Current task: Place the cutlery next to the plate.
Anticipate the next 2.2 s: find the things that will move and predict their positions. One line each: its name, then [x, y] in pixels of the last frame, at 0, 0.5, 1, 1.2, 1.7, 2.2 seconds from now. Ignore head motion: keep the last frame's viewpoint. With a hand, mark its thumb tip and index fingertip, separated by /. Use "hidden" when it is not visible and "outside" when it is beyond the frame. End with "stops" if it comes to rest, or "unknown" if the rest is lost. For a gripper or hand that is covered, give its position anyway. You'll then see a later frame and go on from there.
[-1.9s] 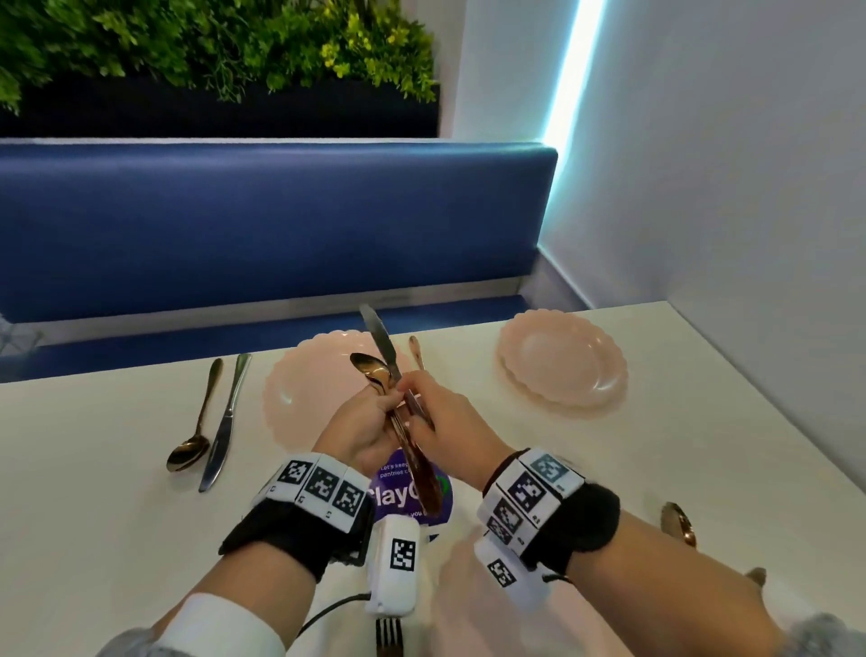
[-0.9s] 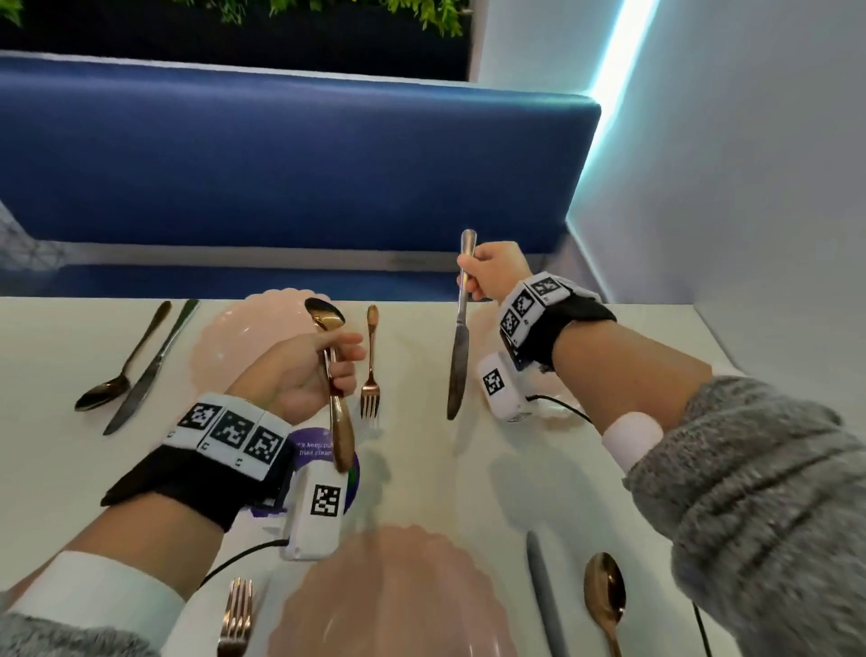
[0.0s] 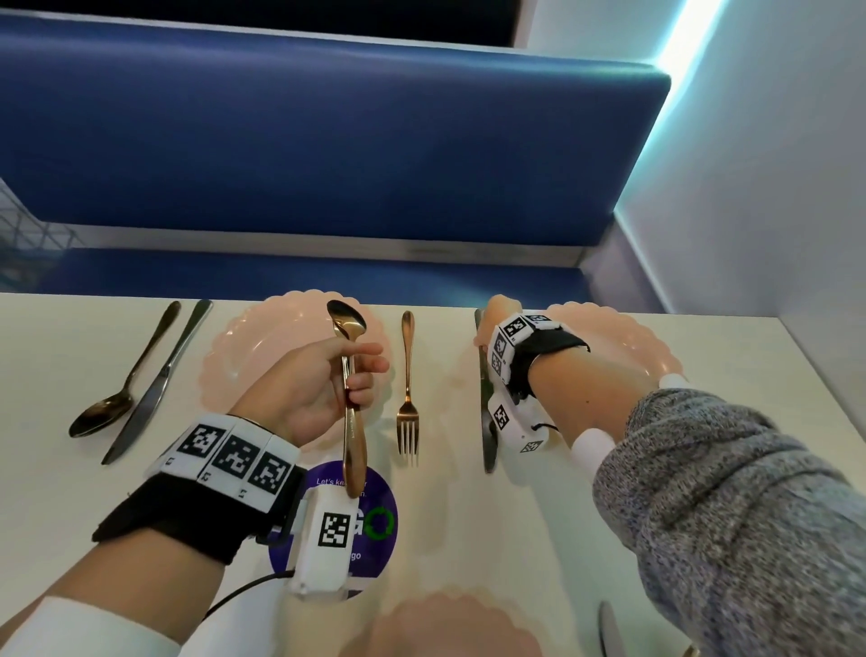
gold spoon: [350, 393] [369, 388] [381, 384] [397, 390] [487, 298] [464, 367]
gold fork: hidden [365, 386] [374, 391] [388, 399] [376, 402] [336, 391]
left hand: [366, 344]/[389, 350] [371, 355]/[395, 343] [384, 343]/[413, 338] [397, 348]/[426, 350] [397, 344]/[410, 349] [337, 343]/[371, 347]
right hand: [481, 333]/[484, 335] [491, 330]/[493, 336] [398, 371]/[379, 371] [402, 395]/[389, 389] [483, 286]/[477, 297] [457, 342]/[466, 347]

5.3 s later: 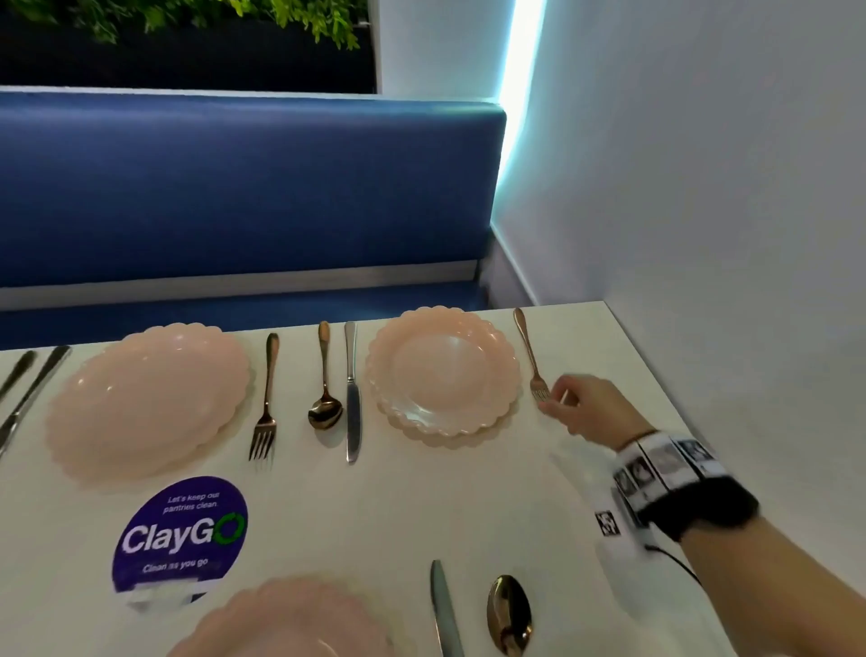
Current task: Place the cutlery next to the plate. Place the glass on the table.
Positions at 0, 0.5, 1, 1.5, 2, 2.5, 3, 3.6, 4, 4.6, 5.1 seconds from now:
clear ribbed glass: hidden outside outside outside outside outside outside hidden hidden hidden [342, 464]

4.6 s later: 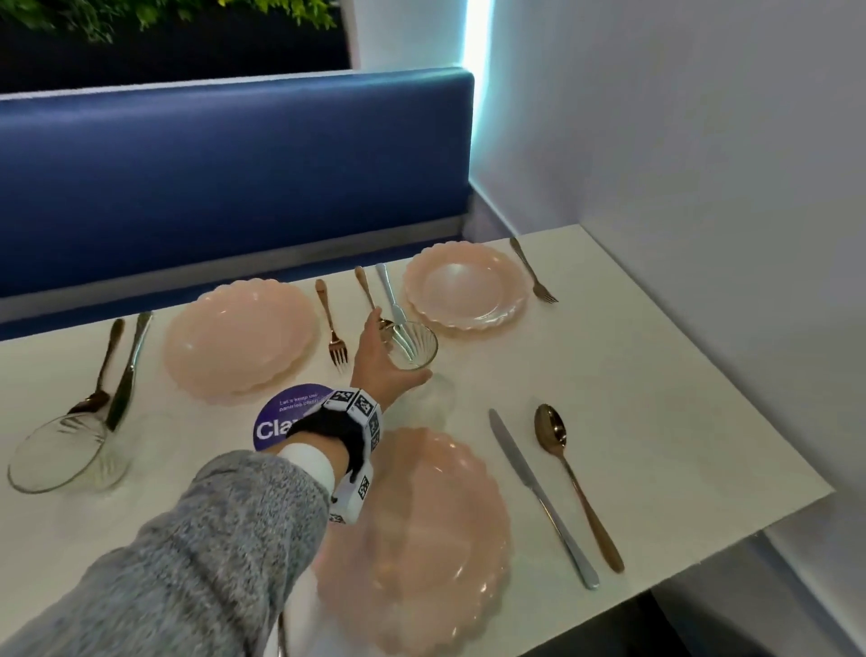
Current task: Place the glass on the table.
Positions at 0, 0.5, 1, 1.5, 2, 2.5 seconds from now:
clear ribbed glass: outside outside outside outside outside [20, 564]

